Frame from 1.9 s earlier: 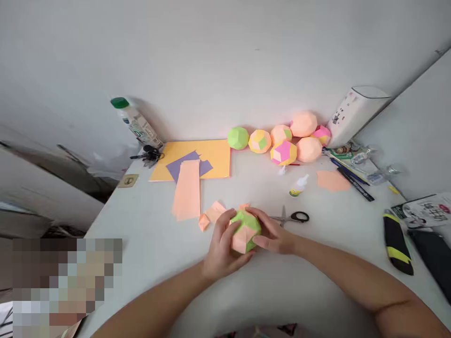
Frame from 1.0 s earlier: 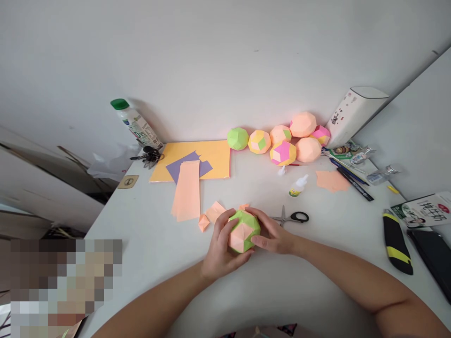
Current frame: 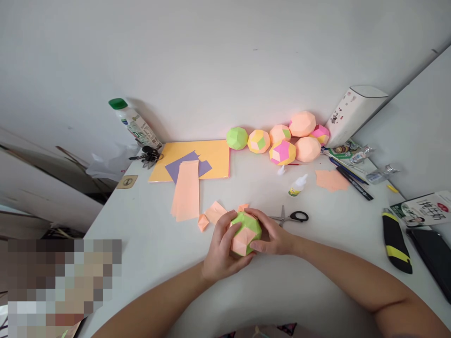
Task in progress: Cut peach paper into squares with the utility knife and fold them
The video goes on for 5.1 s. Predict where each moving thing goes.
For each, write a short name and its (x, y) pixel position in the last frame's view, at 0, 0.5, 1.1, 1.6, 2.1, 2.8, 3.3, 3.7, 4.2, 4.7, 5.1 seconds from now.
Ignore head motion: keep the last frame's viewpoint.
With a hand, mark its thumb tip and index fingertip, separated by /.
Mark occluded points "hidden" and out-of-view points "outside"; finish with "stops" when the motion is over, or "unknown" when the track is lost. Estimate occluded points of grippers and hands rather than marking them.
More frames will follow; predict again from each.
green and peach faceted paper ball: (245, 234) (246, 235) (246, 235) (245, 235) (248, 241) (248, 244) (248, 244) (247, 231) stops
left hand: (251, 249)/(245, 223) (252, 250)/(247, 226) (252, 250)/(247, 226) (245, 259)/(241, 217) (252, 266)/(243, 222) (253, 266)/(250, 232) (252, 264)/(250, 233) (247, 249)/(240, 216) (253, 254)/(245, 215) (253, 253)/(245, 215) (252, 250)/(242, 214)
right hand: (252, 248)/(244, 211) (251, 252)/(244, 212) (250, 256)/(244, 211) (254, 253)/(243, 212) (259, 247)/(243, 217) (257, 255)/(240, 222) (257, 253)/(240, 222) (256, 244)/(247, 213) (254, 255)/(248, 231) (253, 254)/(250, 236) (252, 252)/(250, 230)

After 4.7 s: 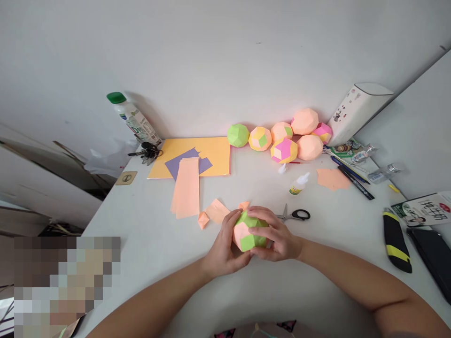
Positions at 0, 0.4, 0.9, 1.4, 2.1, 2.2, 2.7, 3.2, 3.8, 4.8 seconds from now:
left hand: (253, 251)/(246, 213) (252, 248)/(243, 212) (240, 235)/(237, 206) (250, 247)/(239, 213) (253, 250)/(247, 217) unknown
right hand: (253, 252)/(250, 234) (253, 251)/(251, 228) (251, 247)/(249, 218) (254, 240)/(252, 218) (252, 251)/(244, 237) (252, 250)/(244, 236) (254, 241)/(256, 213) (248, 243)/(252, 207) (252, 239)/(251, 209) (252, 247)/(248, 212)

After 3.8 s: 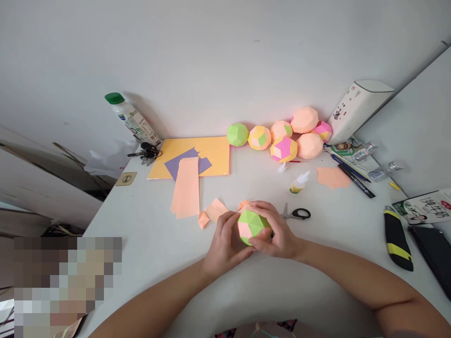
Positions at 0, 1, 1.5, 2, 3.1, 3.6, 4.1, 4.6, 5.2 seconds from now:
green and peach faceted paper ball: (254, 226) (246, 227) (246, 227) (247, 227) (243, 225) (244, 219) (248, 220) (249, 229) (244, 239)
left hand: (254, 246)/(241, 214) (239, 234)/(239, 207) (244, 237)/(239, 207) (233, 232)/(238, 207) (235, 228)/(233, 207) (241, 233)/(233, 207) (249, 241)/(237, 208) (248, 258)/(238, 207) (232, 238)/(244, 214)
right hand: (252, 238)/(251, 208) (252, 247)/(248, 211) (250, 246)/(248, 215) (253, 243)/(251, 211) (252, 242)/(251, 209) (260, 224)/(256, 203) (252, 236)/(253, 205) (258, 243)/(253, 208) (260, 268)/(250, 218)

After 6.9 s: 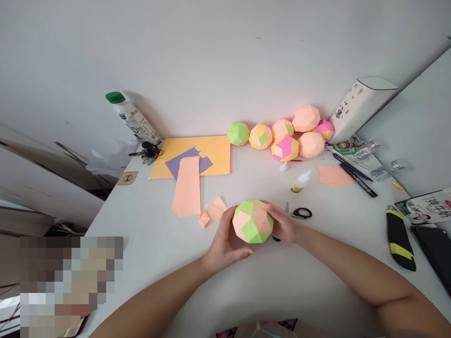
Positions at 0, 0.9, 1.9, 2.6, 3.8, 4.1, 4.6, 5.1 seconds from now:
left hand: (252, 251)/(240, 206) (247, 234)/(241, 208) (247, 231)/(244, 209) stops

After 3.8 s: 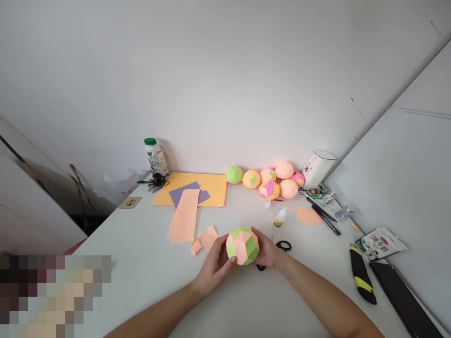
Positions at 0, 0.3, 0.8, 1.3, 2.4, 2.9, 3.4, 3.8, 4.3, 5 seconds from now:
left hand: (234, 257)/(233, 237) (234, 257)/(233, 237) (231, 256)/(232, 238) (232, 255)/(232, 237) (239, 269)/(228, 233) (238, 266)/(228, 232) (237, 268)/(227, 231) (237, 262)/(229, 231) (236, 271)/(232, 232) (232, 255)/(232, 233)
right hand: (250, 226)/(235, 236) (249, 227)/(234, 235) (250, 227)/(234, 237) (250, 227)/(235, 235) (252, 236)/(240, 234) (254, 249)/(241, 234) (251, 259)/(240, 231) (256, 231)/(241, 232) (252, 243)/(238, 233) (252, 240)/(238, 234)

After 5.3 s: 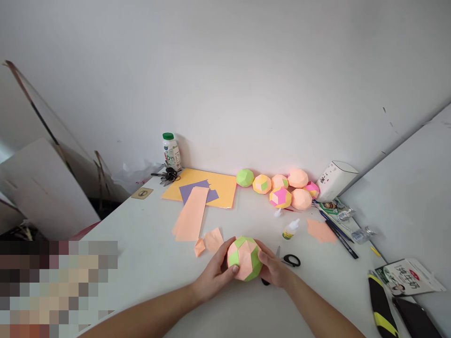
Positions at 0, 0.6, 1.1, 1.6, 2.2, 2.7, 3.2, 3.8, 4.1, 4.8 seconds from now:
left hand: (237, 264)/(238, 238) (243, 283)/(238, 242) (241, 278)/(240, 243) (241, 277)/(239, 243) (240, 278)/(240, 244) (241, 278)/(238, 241) (245, 283)/(234, 236) (245, 283)/(234, 236) (244, 281)/(235, 238) (244, 278)/(235, 237)
right hand: (260, 251)/(245, 243) (253, 263)/(246, 240) (252, 263)/(245, 240) (252, 264)/(244, 241) (252, 264)/(245, 240) (252, 264)/(244, 240) (252, 267)/(246, 240) (250, 275)/(245, 240) stops

